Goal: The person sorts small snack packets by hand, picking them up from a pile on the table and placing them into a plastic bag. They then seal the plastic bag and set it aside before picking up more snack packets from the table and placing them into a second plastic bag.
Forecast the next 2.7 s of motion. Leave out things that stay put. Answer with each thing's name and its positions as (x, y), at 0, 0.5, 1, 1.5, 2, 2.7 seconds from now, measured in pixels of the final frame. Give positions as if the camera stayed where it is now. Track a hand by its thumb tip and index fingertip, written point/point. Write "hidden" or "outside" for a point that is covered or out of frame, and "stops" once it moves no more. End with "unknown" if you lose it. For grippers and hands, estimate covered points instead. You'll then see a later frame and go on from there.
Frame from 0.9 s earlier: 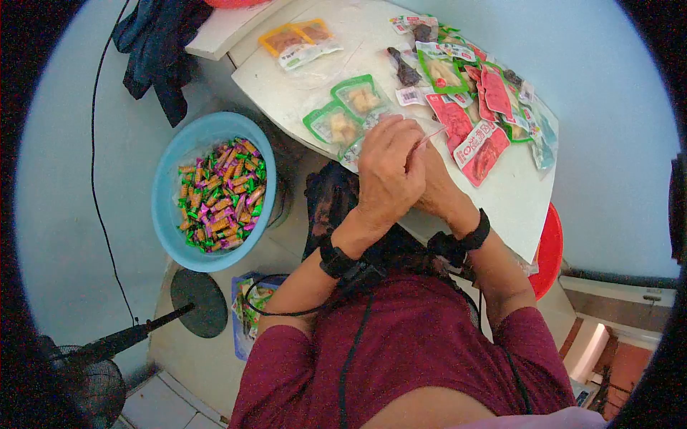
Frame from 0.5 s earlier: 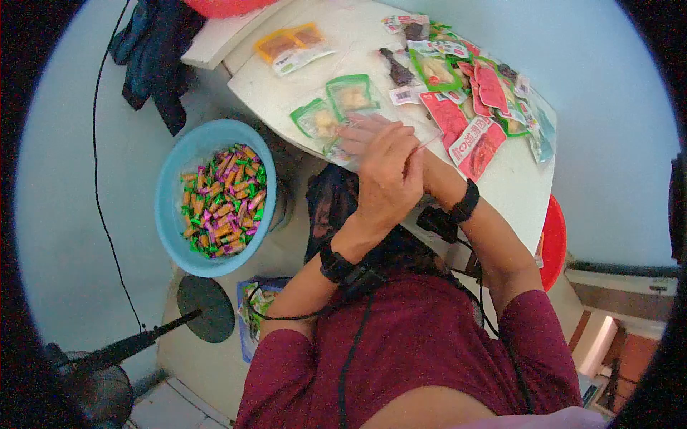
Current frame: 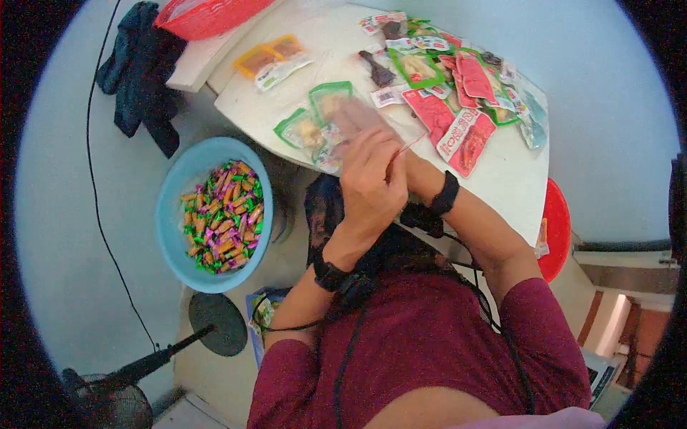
green-edged snack packet with pale food: (307, 138) (305, 137) (296, 131) stops
right hand: (338, 142)/(325, 124) (348, 150)/(328, 127) (329, 162)/(306, 137) (345, 158)/(328, 131) (339, 155)/(326, 134) (340, 144)/(328, 129)

